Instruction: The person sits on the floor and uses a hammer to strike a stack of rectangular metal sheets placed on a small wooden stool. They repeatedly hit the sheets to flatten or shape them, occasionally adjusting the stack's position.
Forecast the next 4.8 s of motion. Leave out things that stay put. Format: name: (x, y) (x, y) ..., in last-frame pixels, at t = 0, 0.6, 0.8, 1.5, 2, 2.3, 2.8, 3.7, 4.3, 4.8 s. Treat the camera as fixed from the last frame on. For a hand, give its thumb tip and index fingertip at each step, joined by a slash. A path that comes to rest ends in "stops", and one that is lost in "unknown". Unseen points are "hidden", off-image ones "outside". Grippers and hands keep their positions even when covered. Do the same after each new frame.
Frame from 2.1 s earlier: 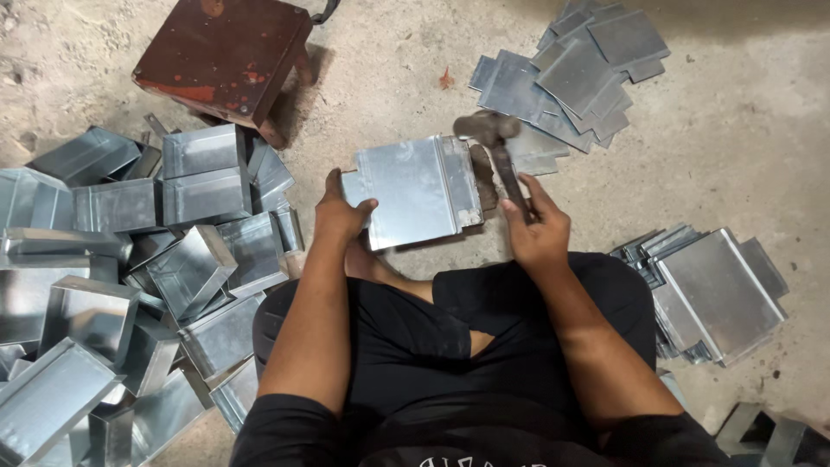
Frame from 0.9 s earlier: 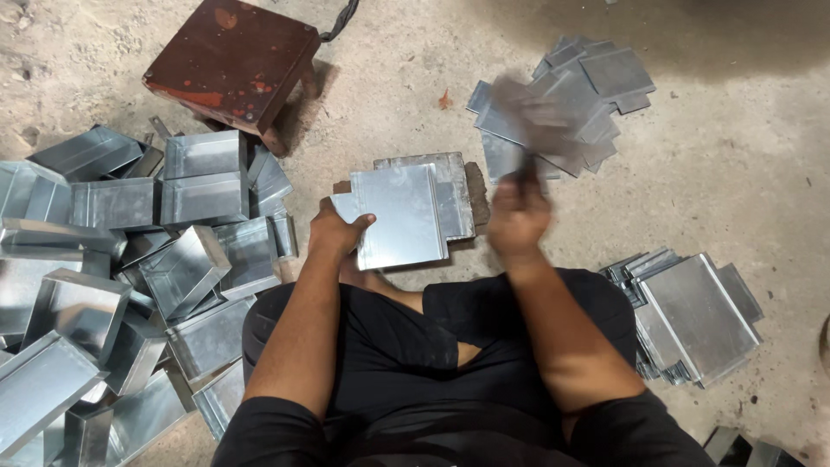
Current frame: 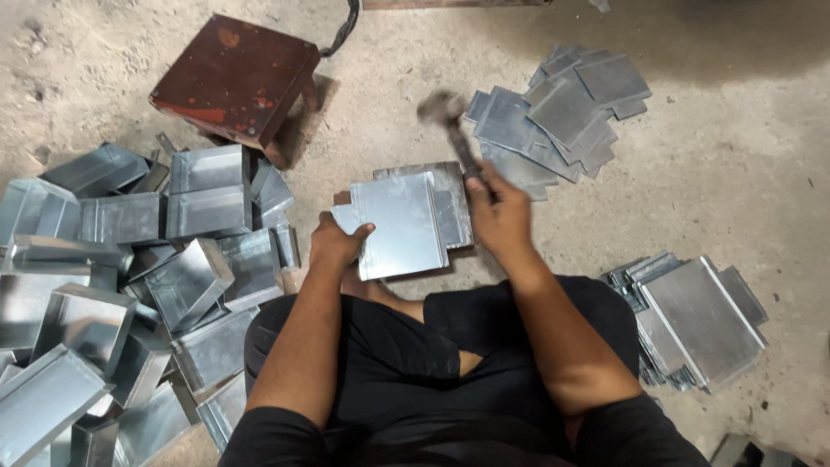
ball-peen hammer: (458, 137) (471, 121) (627, 86) (571, 160) (611, 94) (459, 182) (491, 179) (509, 99) (518, 95) (461, 180)
right hand: (474, 180)/(479, 160) (479, 171)/(488, 150) (569, 166)/(579, 120) (536, 203)/(534, 185) (568, 179)/(558, 158) (471, 210)/(472, 195) (490, 214)/(492, 198) (517, 177)/(522, 146) (523, 163)/(526, 142) (475, 209)/(479, 193)

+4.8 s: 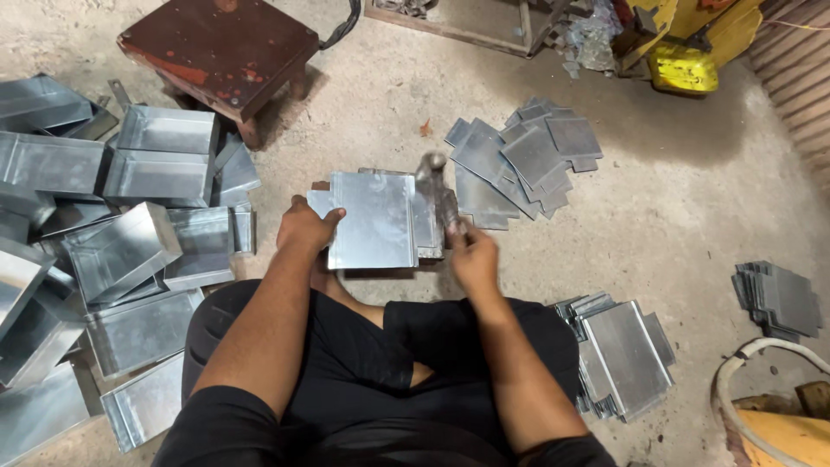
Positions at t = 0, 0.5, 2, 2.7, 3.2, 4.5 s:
ball-peen hammer: (442, 198) (442, 214) (523, 163) (603, 173) (487, 172) (578, 146)
right hand: (451, 228)/(455, 214) (451, 236)/(454, 231) (510, 221)/(518, 202) (554, 227)/(557, 201) (489, 218)/(496, 202) (538, 214)/(556, 184)

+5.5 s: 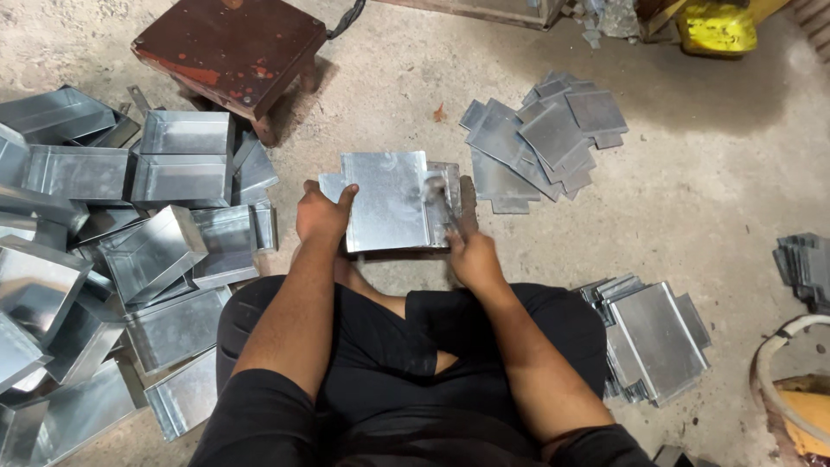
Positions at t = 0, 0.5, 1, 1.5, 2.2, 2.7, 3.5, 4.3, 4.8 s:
ball-peen hammer: (446, 211) (592, 229) (695, 199) (582, 134) (642, 191) (527, 148) (683, 239) (446, 222) (563, 240)
left hand: (358, 191)/(316, 195) (360, 188)/(319, 189) (360, 187)/(318, 189) (354, 185)/(315, 188) (355, 187)/(317, 191) (353, 186)/(312, 187) (353, 184)/(316, 187) (344, 182)/(309, 186) (345, 181)/(312, 186)
right hand: (461, 216)/(472, 197) (540, 229)/(546, 203) (614, 229)/(625, 192) (558, 179)/(552, 172) (586, 226)/(579, 201) (521, 196)/(528, 170) (595, 256)/(609, 217) (445, 242)/(453, 226) (511, 241)/(525, 209)

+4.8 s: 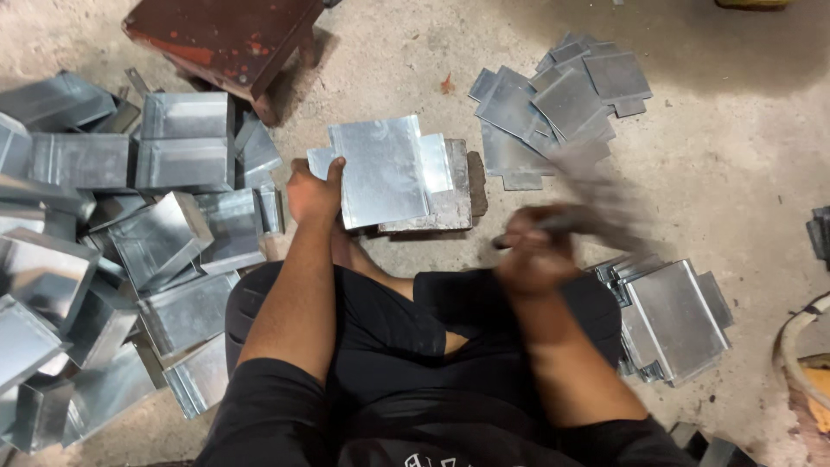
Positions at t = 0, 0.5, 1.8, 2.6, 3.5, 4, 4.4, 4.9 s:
ball-peen hammer: (571, 221) (666, 174) (674, 184) (448, 205) (677, 131) (515, 133) (459, 216) (524, 209)
left hand: (343, 161)/(309, 167) (341, 158)/(305, 165) (335, 153)/(306, 163) (335, 152)/(304, 161) (327, 151)/(302, 161) stops
right hand: (515, 222)/(530, 187) (593, 212)/(594, 176) (600, 209)/(602, 181) (465, 220)/(471, 203) (611, 190)/(614, 159) (515, 190)/(528, 164) (476, 227)/(485, 207) (504, 225)/(514, 206)

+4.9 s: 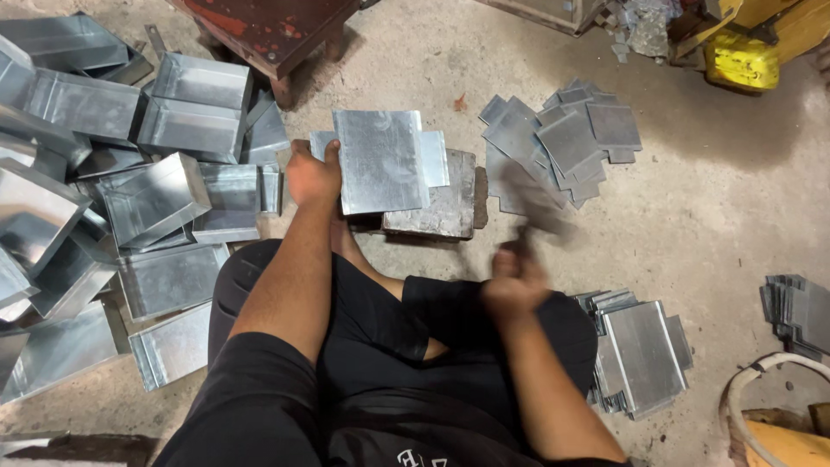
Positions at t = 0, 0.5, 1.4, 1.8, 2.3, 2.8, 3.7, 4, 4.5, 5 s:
ball-peen hammer: (525, 231) (468, 220) (493, 199) (499, 187) (477, 204) (469, 195) (489, 185) (469, 188) (474, 196) (517, 206)
notched flat metal sheet: (380, 161) (377, 162) (382, 177) (382, 178) (383, 179) (381, 181) (382, 190) (382, 193) (369, 191) (401, 201)
left hand: (337, 145)/(311, 150) (337, 148)/(307, 147) (342, 153)/(318, 144) (345, 151)/(317, 140) (343, 154)/(318, 145) (343, 156)/(319, 148) (343, 162)/(316, 149) (340, 163)/(313, 152) (324, 167)/(299, 154) (320, 206)/(350, 183)
right hand: (504, 243)/(516, 226) (466, 248)/(467, 243) (485, 231)/(494, 217) (494, 227)/(496, 215) (477, 231)/(476, 225) (476, 226)/(477, 222) (490, 217)/(493, 208) (472, 216)/(476, 211) (475, 214)/(469, 224) (499, 216)/(495, 230)

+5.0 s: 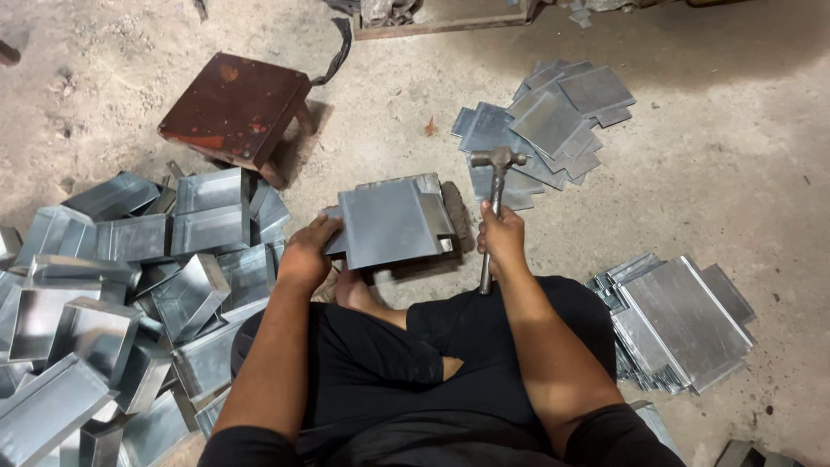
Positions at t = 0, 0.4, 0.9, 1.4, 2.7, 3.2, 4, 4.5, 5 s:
ball-peen hammer: (497, 188) (493, 189) (533, 166) (498, 236) (433, 234) (535, 232) (453, 209) (436, 226) (543, 229)
notched flat metal sheet: (388, 222) (385, 227) (386, 228) (378, 204) (380, 203) (381, 203) (381, 202) (383, 207) (385, 212)
left hand: (319, 250)/(336, 222) (333, 234)/(309, 216) (364, 237)/(309, 215) (348, 202)/(318, 223) (353, 201)/(324, 219) (355, 202)/(327, 219) (354, 204)/(324, 218) (358, 208)/(329, 219) (360, 214)/(328, 217)
right hand: (483, 204)/(484, 218) (477, 209)/(479, 218) (509, 202)/(523, 180) (479, 239)/(491, 233) (454, 252)/(460, 234) (474, 242)/(487, 215) (465, 246)/(471, 224) (456, 238)/(463, 219) (500, 245)/(512, 215)

